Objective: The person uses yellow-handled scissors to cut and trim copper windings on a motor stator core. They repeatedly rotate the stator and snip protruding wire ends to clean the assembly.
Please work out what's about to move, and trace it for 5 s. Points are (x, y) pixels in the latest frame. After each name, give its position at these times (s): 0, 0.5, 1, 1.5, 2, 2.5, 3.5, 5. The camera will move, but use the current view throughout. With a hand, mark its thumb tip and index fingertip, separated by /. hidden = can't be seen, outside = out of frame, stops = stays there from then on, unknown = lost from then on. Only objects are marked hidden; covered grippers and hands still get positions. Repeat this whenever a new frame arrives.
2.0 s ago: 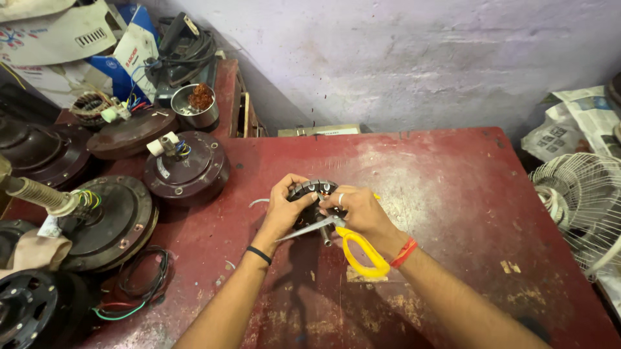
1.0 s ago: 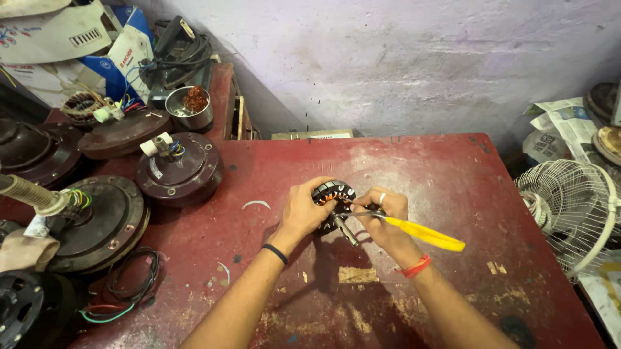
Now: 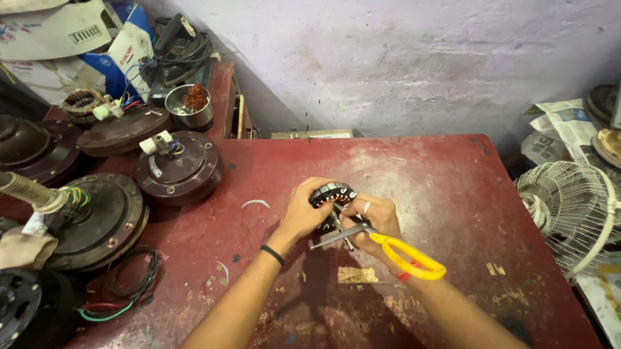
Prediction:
large scissors with yellow handle: (372, 234) (397, 217) (371, 232) (365, 234) (362, 228) (387, 235) (362, 199) (361, 223)
left hand: (328, 203)/(334, 182) (330, 200)/(330, 185) (331, 204)/(332, 189) (331, 204)/(333, 190) (329, 203)/(328, 186) (324, 204)/(322, 187) (324, 197)/(325, 186) (323, 194)/(323, 181)
right hand: (344, 216)/(348, 214) (356, 202)/(357, 202) (343, 210)/(347, 210) (340, 211)/(341, 209) (338, 208)/(341, 207) (355, 212)/(359, 210) (335, 193)/(341, 192) (336, 201)/(337, 200)

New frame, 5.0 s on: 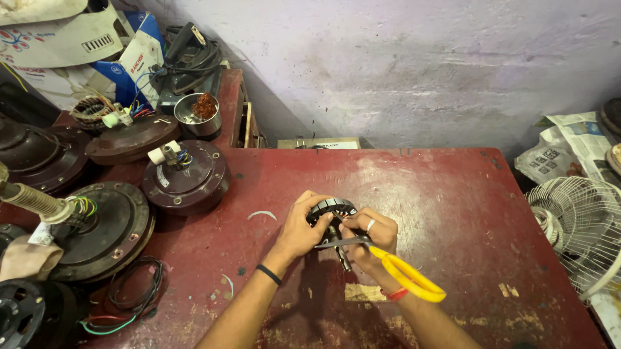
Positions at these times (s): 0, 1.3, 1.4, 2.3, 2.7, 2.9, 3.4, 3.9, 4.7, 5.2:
round black motor stator with copper windings and shaft: (332, 220) (339, 219) (340, 219) (351, 220) (352, 219) (352, 218) (352, 214) (353, 219) (355, 228) (356, 225)
large scissors with yellow handle: (372, 248) (413, 242) (413, 240) (396, 268) (398, 259) (395, 256) (380, 253) (396, 261) (388, 209) (399, 206)
left hand: (331, 215)/(332, 201) (338, 215)/(334, 197) (339, 214)/(335, 197) (352, 218)/(351, 200) (355, 216)/(351, 199) (354, 214)/(350, 198) (352, 215)/(350, 198) (355, 219)/(351, 202) (367, 231)/(370, 212) (365, 230)/(368, 212)
right hand: (346, 224)/(347, 223) (374, 221)/(375, 221) (375, 220)/(377, 222) (369, 238)/(370, 236) (370, 232)/(372, 230) (368, 232)/(370, 228) (360, 225)/(364, 225) (367, 237)/(373, 236) (368, 219)/(376, 223) (375, 216)/(382, 220)

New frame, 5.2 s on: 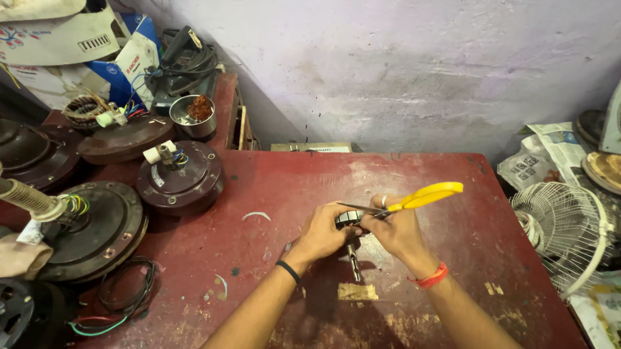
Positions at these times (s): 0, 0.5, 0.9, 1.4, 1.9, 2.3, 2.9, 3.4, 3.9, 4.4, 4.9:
round black motor stator with copper windings and shaft: (349, 227) (349, 227) (349, 221) (349, 221) (347, 223) (345, 221) (345, 220) (345, 219) (336, 214) (332, 223) (332, 221)
large scissors with yellow handle: (390, 208) (389, 218) (376, 265) (369, 279) (377, 281) (380, 272) (384, 265) (377, 260) (375, 253) (384, 265) (397, 241)
left hand: (358, 232)/(360, 214) (358, 229)/(358, 212) (346, 222)/(352, 206) (342, 223)/(347, 206) (346, 219)/(346, 208) (345, 214)/(343, 205) (345, 214)/(343, 205) (344, 214)/(340, 206) (333, 215)/(331, 198) (331, 221)/(329, 207) (335, 218)/(331, 210)
right hand: (367, 218)/(374, 221) (369, 221)/(375, 224) (353, 237)/(360, 235) (350, 240)/(358, 245) (354, 238)/(362, 245) (357, 233)/(362, 240) (364, 225)/(368, 233) (359, 223)/(365, 233) (354, 220)/(360, 227) (359, 230)/(366, 242) (370, 214)/(367, 223)

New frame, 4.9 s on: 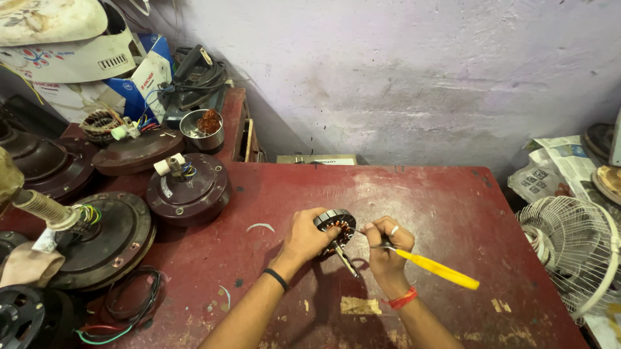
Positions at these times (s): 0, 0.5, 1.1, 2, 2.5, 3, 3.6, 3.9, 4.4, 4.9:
large scissors with yellow handle: (398, 252) (378, 266) (407, 250) (361, 262) (349, 266) (362, 272) (366, 266) (365, 273) (377, 259) (385, 262)
left hand: (336, 229)/(333, 220) (335, 231)/(333, 219) (326, 220)/(321, 217) (326, 228)/(321, 222) (324, 230)/(321, 223) (328, 227)/(323, 222) stops
right hand: (371, 225)/(368, 233) (358, 234)/(368, 248) (374, 232)/(372, 242) (335, 239)/(339, 236) (330, 237)/(334, 240) (340, 243)/(344, 242) (338, 237)/(347, 243) (341, 242)/(346, 243) (348, 233)/(351, 244) (354, 234)/(360, 244)

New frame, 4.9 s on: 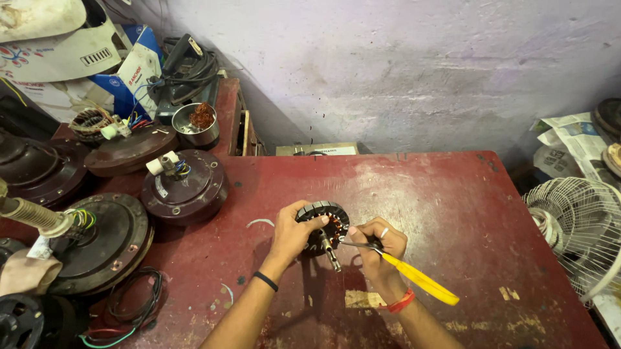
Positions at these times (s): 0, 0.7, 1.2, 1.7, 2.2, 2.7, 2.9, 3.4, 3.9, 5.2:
round black motor stator with copper windings and shaft: (322, 226) (326, 225) (335, 228) (334, 224) (333, 225) (333, 223) (334, 224) (332, 225) (329, 224) (324, 221)
large scissors with yellow handle: (384, 255) (394, 263) (382, 271) (378, 260) (374, 262) (383, 252) (393, 247) (401, 238) (370, 263) (368, 235)
left hand: (325, 219)/(321, 217) (324, 224)/(321, 205) (331, 233)/(329, 213) (334, 226)/(331, 211) (333, 225)/(331, 213) (333, 224)/(332, 212) (334, 225)/(333, 213) (333, 227)/(333, 212) (327, 224)/(328, 209) (323, 218)/(320, 207)
right hand: (351, 228)/(358, 238) (362, 230)/(366, 239) (352, 239)/(356, 243) (349, 229)/(355, 236) (346, 231)/(352, 238) (353, 228)/(360, 232) (357, 223)/(363, 231) (364, 219)/(372, 231) (347, 234)/(354, 241) (338, 214)/(352, 222)

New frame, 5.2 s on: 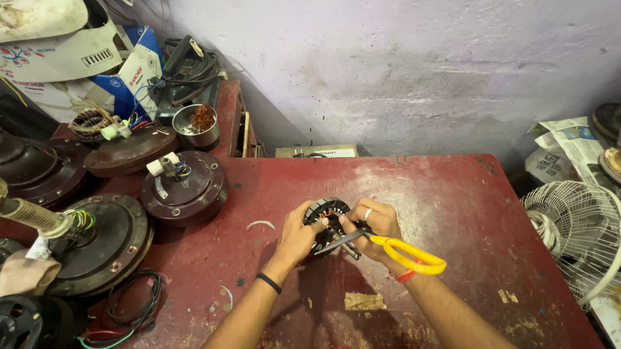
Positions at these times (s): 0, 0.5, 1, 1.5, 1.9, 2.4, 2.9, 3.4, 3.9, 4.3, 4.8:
round black motor stator with copper windings and shaft: (327, 223) (331, 225) (333, 227) (333, 229) (333, 229) (334, 228) (338, 227) (339, 230) (339, 232) (331, 226) (332, 226)
large scissors with yellow handle: (372, 238) (385, 239) (379, 257) (381, 256) (397, 259) (390, 263) (386, 284) (387, 219) (378, 204) (370, 249) (389, 271)
left hand: (326, 220)/(323, 208) (331, 225)/(330, 214) (332, 229)/(333, 216) (332, 230)/(333, 217) (333, 229)/(333, 216) (333, 228)/(332, 217) (338, 229)/(337, 216) (341, 232)/(338, 218) (341, 233)/(341, 215) (330, 228)/(329, 215) (332, 220)/(328, 211)
right hand: (341, 216)/(355, 224) (351, 217)/(364, 232) (349, 228)/(357, 236) (352, 230)/(359, 237) (365, 230)/(372, 240) (360, 234)/(372, 245) (357, 249)/(364, 255) (356, 217)/(366, 222) (352, 213)/(363, 216) (344, 231)/(359, 237) (356, 236)/(362, 243)

